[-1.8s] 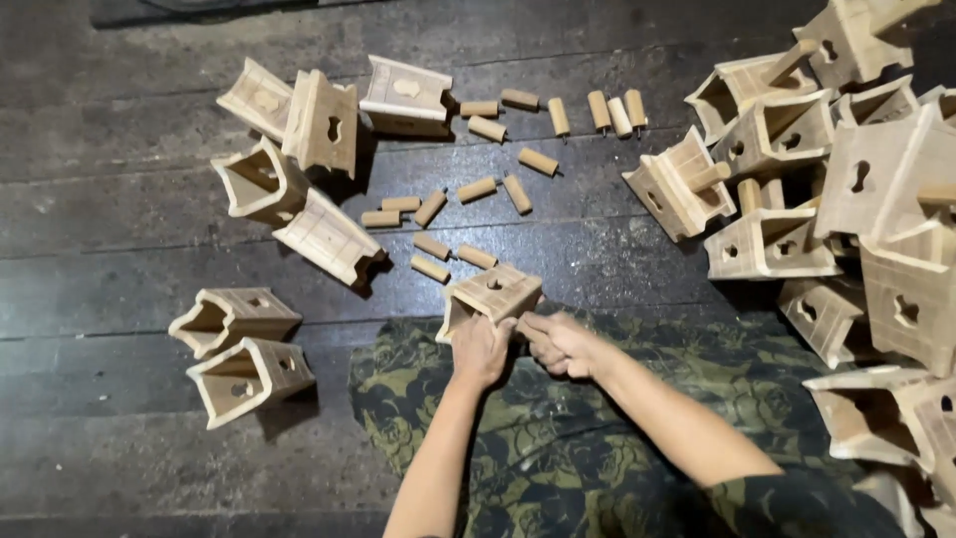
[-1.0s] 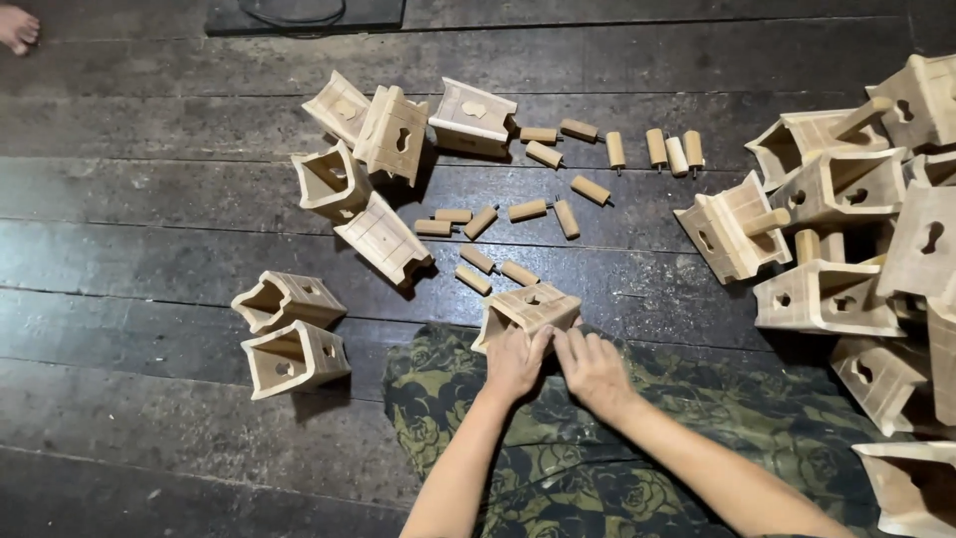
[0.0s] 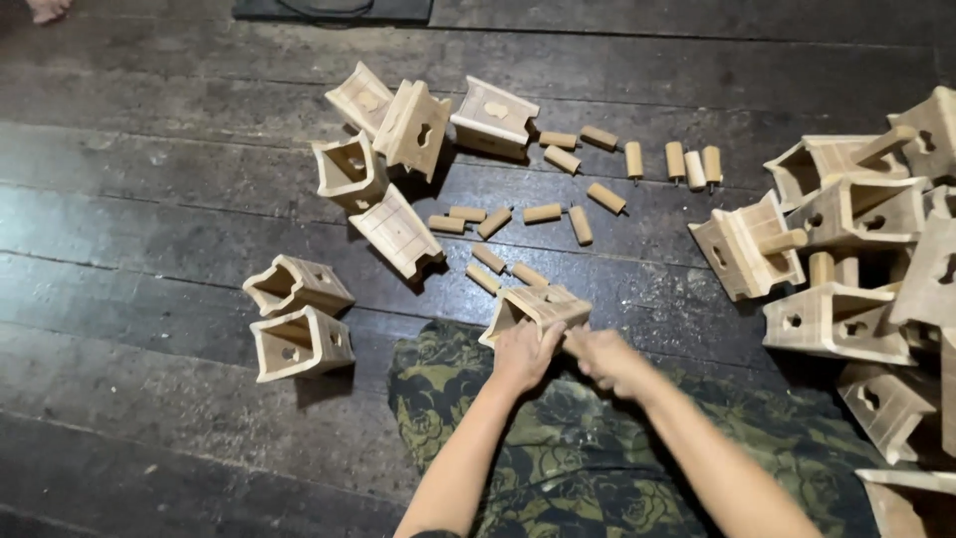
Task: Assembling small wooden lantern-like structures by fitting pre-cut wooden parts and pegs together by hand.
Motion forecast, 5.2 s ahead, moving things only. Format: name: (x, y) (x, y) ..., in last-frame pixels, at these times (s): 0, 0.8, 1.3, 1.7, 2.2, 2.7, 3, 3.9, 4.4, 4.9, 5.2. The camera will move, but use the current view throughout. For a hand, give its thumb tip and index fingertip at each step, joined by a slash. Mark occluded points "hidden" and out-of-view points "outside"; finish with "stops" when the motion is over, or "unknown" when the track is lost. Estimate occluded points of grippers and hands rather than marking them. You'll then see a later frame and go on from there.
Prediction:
wooden lantern body with cut-outs: (536, 314) (541, 316) (540, 311) (541, 319) (539, 312) (541, 312) (542, 318) (583, 392) (571, 374) (557, 406) (561, 411)
left hand: (568, 326)/(543, 346) (573, 329)/(549, 344) (554, 331)/(539, 351) (562, 334)/(542, 351) (563, 334)/(537, 354) (567, 332)/(537, 351) (570, 334)/(539, 357) (574, 357)/(577, 373) (581, 382)/(592, 388) (576, 390)/(565, 414) (574, 392)/(558, 409)
right hand: (575, 341)/(577, 349) (572, 344)/(584, 361) (566, 328)/(571, 353) (571, 348)/(572, 347) (574, 349)/(567, 350) (574, 340)/(569, 352) (566, 357)/(577, 350) (580, 421)/(563, 401) (565, 386)/(554, 393) (572, 419)/(559, 439) (568, 415)/(570, 434)

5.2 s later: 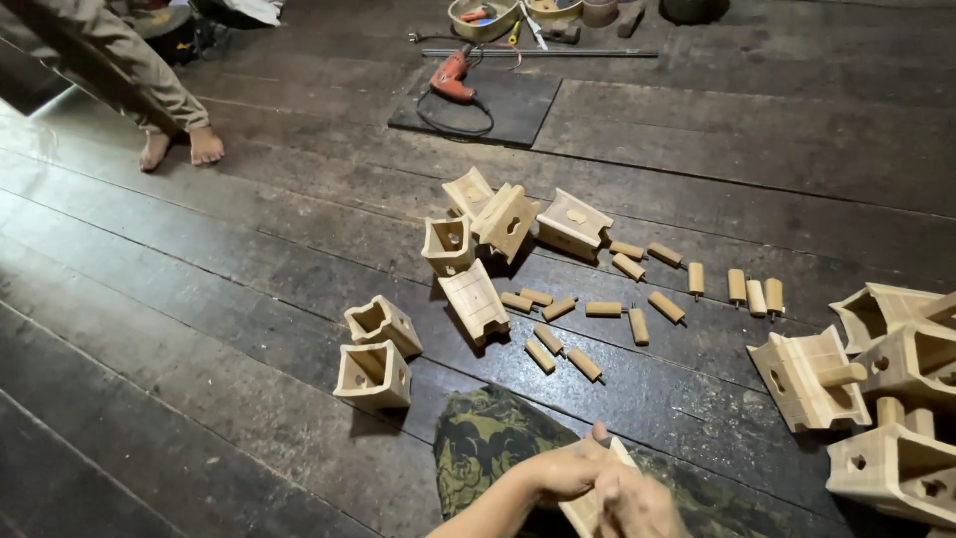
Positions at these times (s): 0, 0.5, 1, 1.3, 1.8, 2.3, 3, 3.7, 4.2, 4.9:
wooden lantern body with cut-outs: (600, 490) (607, 428) (637, 456) (663, 486) (690, 499) (669, 406) (951, 387) outside hidden hidden
wooden peg with screw tip: hidden (654, 414) (688, 447) (704, 437) (734, 417) (772, 392) (919, 361) outside hidden hidden
wooden peg with screw tip: (584, 363) (584, 363) (584, 363) (584, 363) (584, 363) (584, 363) (584, 363) (584, 363) (584, 363) (621, 403)
left hand: (616, 474)/(597, 489) (581, 393)/(580, 406) (600, 424)/(602, 435) (618, 441)/(620, 456) (632, 454)/(632, 462) (633, 399)/(635, 421) (617, 427)/(618, 398) (485, 434)/(467, 413) (494, 423)/(477, 405) (476, 325)/(461, 302)
right hand: (607, 494)/(605, 517) (647, 410)/(635, 387) (637, 474)/(622, 442) (627, 450)/(619, 443) (601, 458)/(596, 458) (715, 363)/(699, 363) (821, 389)/(819, 388) outside (873, 303)/(891, 273) (604, 391)/(597, 379)

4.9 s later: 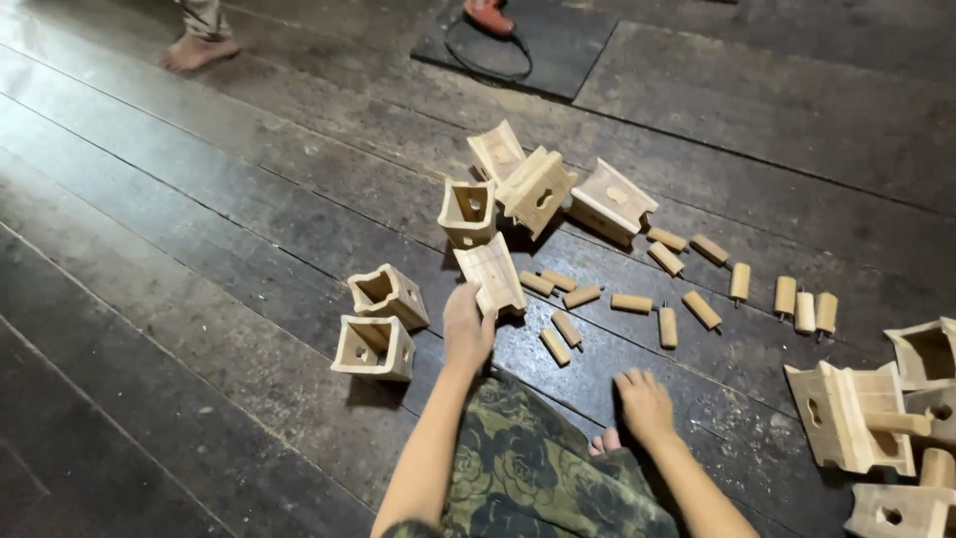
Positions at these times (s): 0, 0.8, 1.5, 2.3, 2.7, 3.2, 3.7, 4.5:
wooden lantern body with cut-outs: (490, 275) (495, 298) (598, 369) (624, 398) (617, 393) (608, 398) (618, 396) (629, 388)
wooden peg with screw tip: (633, 404) (681, 458) (677, 473) (673, 465) (688, 460) (655, 442) (653, 436) (649, 427)
left hand: (494, 312)/(479, 285) (503, 308)/(466, 286) (581, 387)/(573, 359) (624, 428)/(609, 393) (621, 425)/(608, 400) (619, 414)/(610, 406) (632, 423)/(625, 396) (636, 420)/(623, 397)
right hand: (625, 391)/(618, 376) (684, 474)/(692, 451) (680, 493)/(680, 471) (669, 476)/(677, 461) (689, 468)/(693, 472) (658, 457)/(669, 435) (652, 447)/(660, 422) (648, 441)/(660, 420)

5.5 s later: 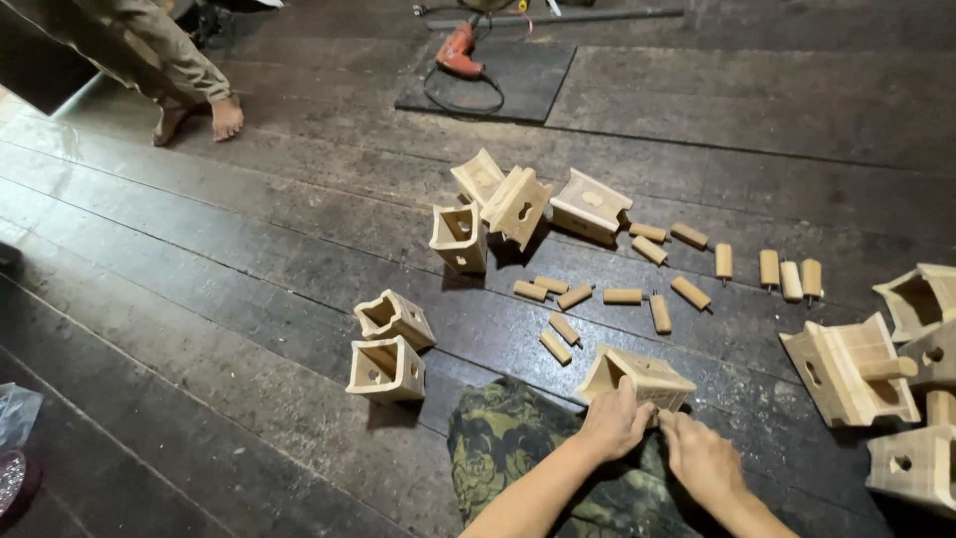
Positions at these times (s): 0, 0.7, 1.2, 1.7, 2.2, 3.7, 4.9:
left hand: (647, 407)/(627, 393) (650, 407)/(632, 393) (647, 404)/(630, 390) (655, 408)/(637, 399) (654, 410)/(635, 402) (662, 413)/(631, 423) (660, 407)/(633, 421)
right hand: (674, 427)/(672, 421) (671, 417)/(670, 429) (676, 436)/(671, 413) (687, 447)/(678, 409) (679, 455)/(675, 418) (668, 438)/(670, 433) (662, 439)/(670, 420)

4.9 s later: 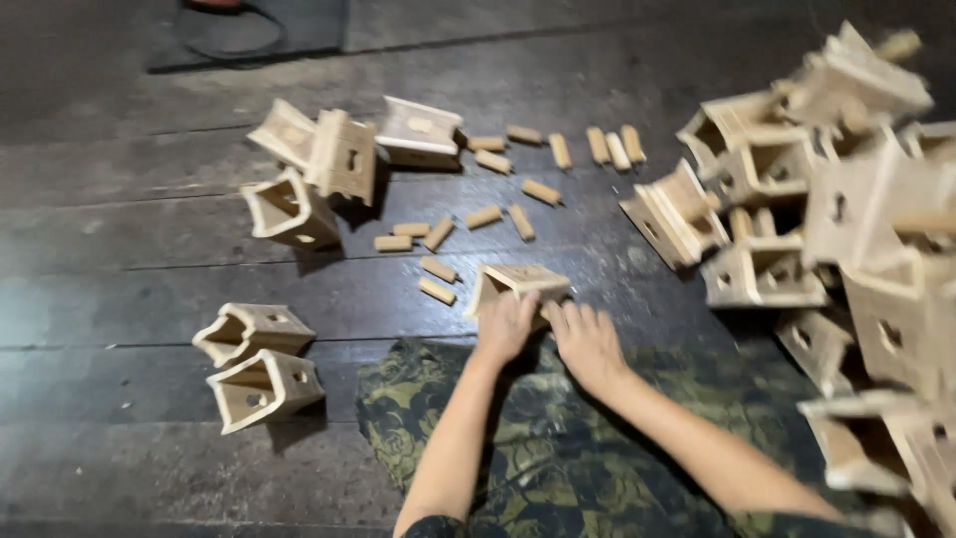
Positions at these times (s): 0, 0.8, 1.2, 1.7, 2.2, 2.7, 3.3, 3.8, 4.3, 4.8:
right hand: (550, 324)/(552, 304) (557, 303)/(560, 328) (555, 313)/(558, 316) (555, 316)/(561, 321) (558, 315)/(555, 331) (558, 306)/(551, 323) (545, 312)/(543, 324) (555, 305)/(548, 319) (557, 299)/(548, 322) (555, 304)/(545, 331)

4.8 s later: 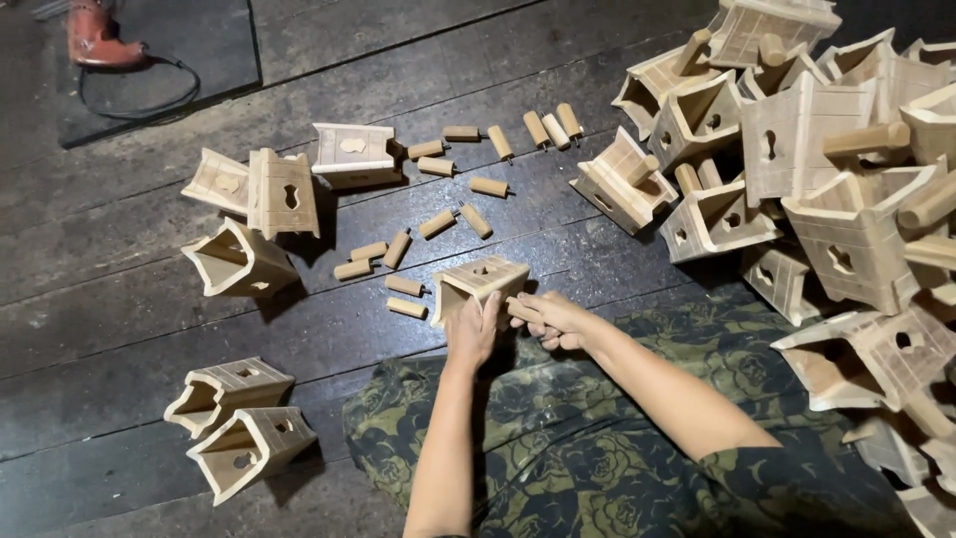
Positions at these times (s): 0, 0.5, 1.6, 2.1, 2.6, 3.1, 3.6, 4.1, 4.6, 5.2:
wooden lantern body with cut-outs: (480, 288) (481, 286) (504, 317) (518, 325) (510, 325) (543, 346) (535, 339) (517, 339) (490, 297) (523, 317)
wooden peg with screw tip: (526, 312) (525, 310) (520, 312) (519, 308) (519, 303) (530, 298) (542, 293) (525, 297) (518, 263) (554, 296)
left hand: (495, 293)/(489, 310) (500, 294)/(491, 316) (488, 295)/(493, 308) (502, 304)/(512, 313) (476, 303)/(485, 309) (504, 313)/(516, 321) (552, 354)/(522, 322) (511, 352)/(492, 324) (523, 327)/(488, 297) (563, 353)/(525, 318)
right hand: (519, 293)/(517, 321) (513, 296)/(520, 322) (537, 269)/(531, 296) (529, 269)/(520, 285) (509, 322)/(501, 302) (502, 288)/(503, 319) (535, 213)/(523, 248) (519, 309)/(506, 280) (500, 271)/(513, 247) (560, 238)/(549, 247)

